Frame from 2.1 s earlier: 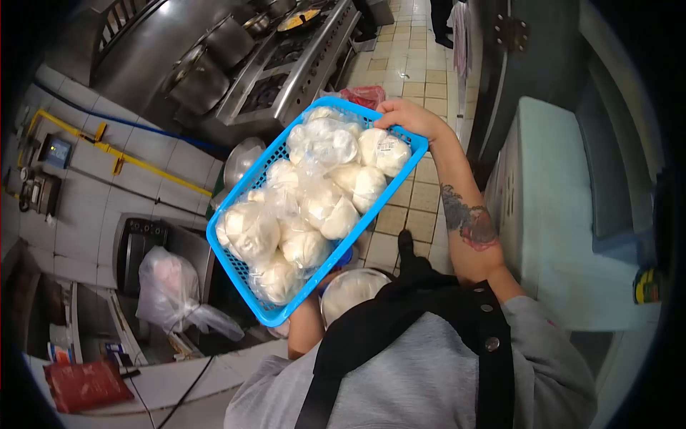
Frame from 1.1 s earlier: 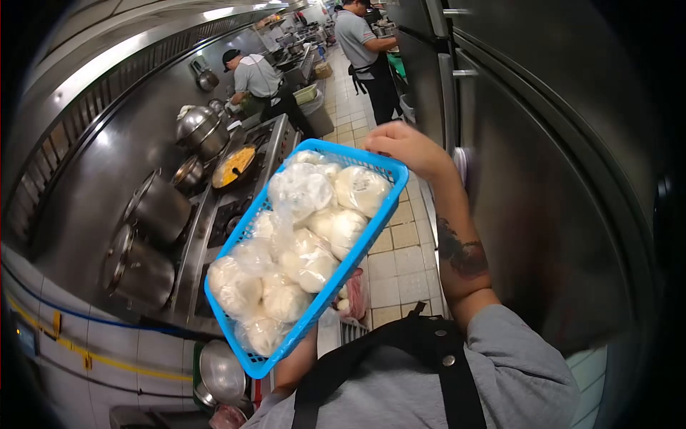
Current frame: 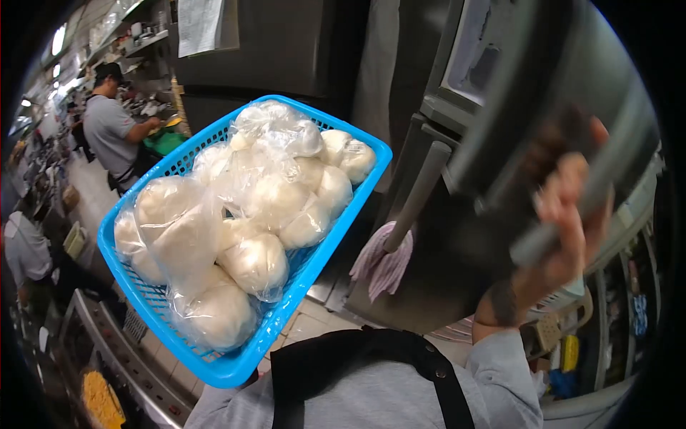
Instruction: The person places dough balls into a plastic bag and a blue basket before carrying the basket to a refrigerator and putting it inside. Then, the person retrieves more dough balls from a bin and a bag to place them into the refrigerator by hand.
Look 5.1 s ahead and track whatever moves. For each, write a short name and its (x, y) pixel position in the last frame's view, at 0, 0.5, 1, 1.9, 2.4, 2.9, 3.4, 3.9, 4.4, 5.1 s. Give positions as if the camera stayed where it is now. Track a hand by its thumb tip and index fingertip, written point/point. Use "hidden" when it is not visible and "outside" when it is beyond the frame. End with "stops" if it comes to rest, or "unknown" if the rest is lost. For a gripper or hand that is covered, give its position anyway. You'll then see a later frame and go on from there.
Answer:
blue plastic basket of wrapped dough balls: hidden hidden hidden (576, 161) (584, 159) (576, 146) (558, 136) (565, 138) (565, 132) (565, 132)
freezer door: (557, 129) (647, 276) stops
right hand: (560, 205)/(594, 126) (601, 379)/(626, 359) unknown

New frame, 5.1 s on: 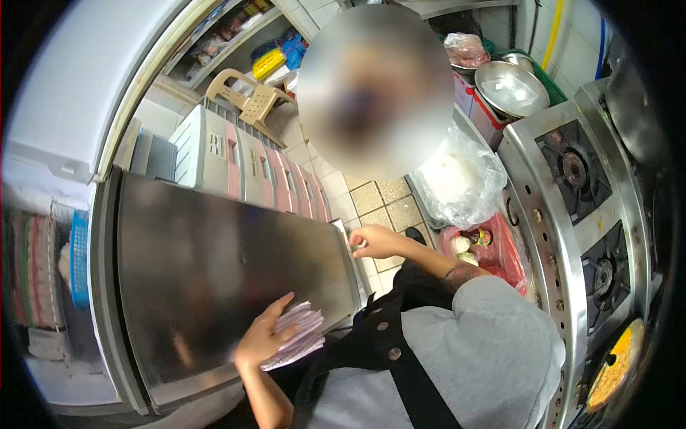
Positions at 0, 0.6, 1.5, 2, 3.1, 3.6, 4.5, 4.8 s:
clear plastic carrier bag: (316, 85) (316, 85) (320, 83) (323, 73) (386, 140) (379, 222) (297, 307) (288, 350)
left hand: (299, 329)/(289, 298) (300, 180)/(292, 164) (292, 86)/(294, 76) (298, 56)/(298, 59) (335, 97)/(331, 103) (332, 208)/(342, 201) (232, 326)/(245, 307) (215, 348)/(228, 338)
right hand: (355, 257)/(353, 245) (430, 190)/(433, 182) (450, 192)/(452, 196) (451, 193)/(453, 197) (450, 171)/(450, 168) (402, 222)/(368, 204) (316, 289)/(300, 296) (305, 295)/(292, 297)

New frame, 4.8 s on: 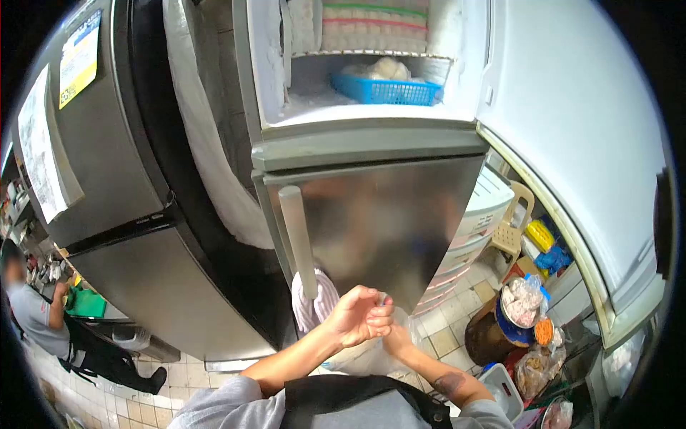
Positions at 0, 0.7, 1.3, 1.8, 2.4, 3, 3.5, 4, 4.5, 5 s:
freezer door: (584, 134) (584, 134) (584, 134) (584, 134) (584, 134) (559, 157) (552, 133) (543, 111) (533, 89) (533, 89)
clear plastic carrier bag: (364, 352) (325, 357) (226, 365) (237, 358) (259, 348) (238, 329) (215, 321) (208, 304) (237, 319) (239, 333)
wrapped dough ball: hidden (362, 91) (298, 88) (309, 94) (307, 88) stops
wrapped dough ball: hidden hidden hidden hidden hidden hidden (211, 314) (241, 343) (242, 240) (336, 84)
left hand: (373, 289)/(387, 305) (294, 349)/(298, 359) (210, 359)/(217, 369) (202, 360)/(212, 367) (222, 351)/(232, 359) (196, 323)/(215, 327) (156, 301)/(200, 294) (134, 294)/(189, 275) (146, 295)/(195, 282) (172, 325)/(203, 322)
right hand: (377, 336)/(373, 322) (416, 115)/(391, 61) (310, 90)/(292, 79) (322, 94)/(300, 82) (324, 86)/(309, 85) (404, 108)/(384, 64) (306, 278)/(284, 278) (265, 354)/(236, 342) (261, 272)/(269, 233) (355, 60)/(345, 70)

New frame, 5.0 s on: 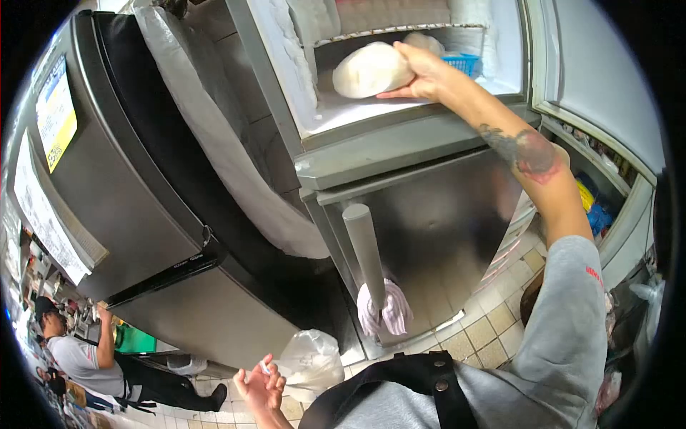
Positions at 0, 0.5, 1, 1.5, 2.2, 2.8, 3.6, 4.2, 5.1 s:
clear plastic carrier bag: (310, 363) (308, 371) (306, 364) (309, 352) (331, 356) (323, 364) (330, 354) (316, 341) (288, 341)
wrapped dough ball: (372, 71) (338, 63) (335, 69) (329, 65) (321, 58) stops
left hand: (236, 369)/(269, 357) (258, 386)/(275, 379) (259, 383)/(279, 377) (259, 369)/(282, 368) (268, 371)/(287, 370) (269, 382)/(290, 393) (271, 369)/(294, 368) (242, 354)/(272, 334) (201, 355)/(250, 312)
right hand: (390, 40)/(379, 54) (342, 71)/(345, 53) (322, 77)/(327, 73) (322, 81)/(323, 77) (300, 21)/(313, 18) outside (314, 19)/(296, 2) (358, 325)/(334, 316) (317, 366)/(295, 353)

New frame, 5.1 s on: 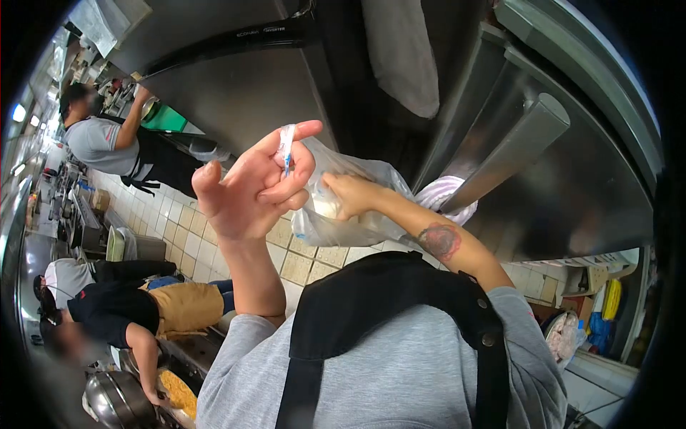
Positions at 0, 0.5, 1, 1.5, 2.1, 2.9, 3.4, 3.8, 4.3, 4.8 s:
clear plastic carrier bag: (348, 198) (389, 217) (323, 242) (325, 219) (329, 221) (328, 232) (366, 238) (353, 236) (376, 243) (330, 192)
wrapped dough ball: (327, 201) (334, 220) (367, 205) hidden hidden hidden hidden hidden hidden hidden
wrapped dough ball: hidden hidden hidden (315, 249) (312, 247) (336, 235) hidden hidden hidden (321, 194)
left hand: (196, 166)/(314, 124) (233, 133)/(337, 112) (181, 150)/(283, 115) (212, 156)/(283, 145) (232, 170)/(286, 167) (224, 197)/(285, 173) (211, 185)/(299, 156) (230, 174)/(296, 147) (258, 196)/(332, 173) (325, 196)/(300, 181)
right hand: (341, 225)/(326, 196) (325, 219)/(316, 203) (387, 240)/(382, 169) unknown

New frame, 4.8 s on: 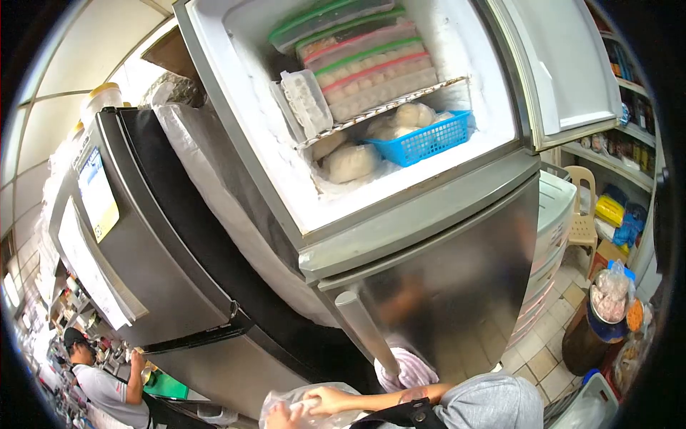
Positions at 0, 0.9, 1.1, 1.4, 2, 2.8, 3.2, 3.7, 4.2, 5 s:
freezer door: (563, 70) (563, 70) (563, 70) (563, 70) (563, 70) (563, 70) (563, 70) (563, 70) (563, 70) (544, 29)
clear plastic carrier bag: (309, 406) (298, 411) (313, 425) (341, 404) (267, 355) (305, 368) (266, 390) (267, 412) (274, 411) (277, 416)
wrapped dough ball: (305, 411) (271, 397) (270, 389) (289, 366) (334, 381) (404, 185) (357, 170) (337, 143) (322, 155) (322, 155)
left hand: (303, 409)/(286, 408) (244, 406)/(217, 389) (264, 412)/(220, 390) (318, 413)/(248, 394) (239, 393)/(233, 384) (262, 403)/(264, 390) (253, 419)/(248, 404) outside/(250, 419) outside/(255, 415) outside/(256, 422)
right hand: (309, 410)/(306, 400) (295, 416)/(273, 385) (301, 399)/(277, 366) (343, 359)/(294, 348) (371, 413)/(335, 346) (459, 173)/(424, 175) (370, 144)/(368, 153) (337, 136)/(336, 137) (337, 182)/(347, 162) (589, 114)/(581, 114)

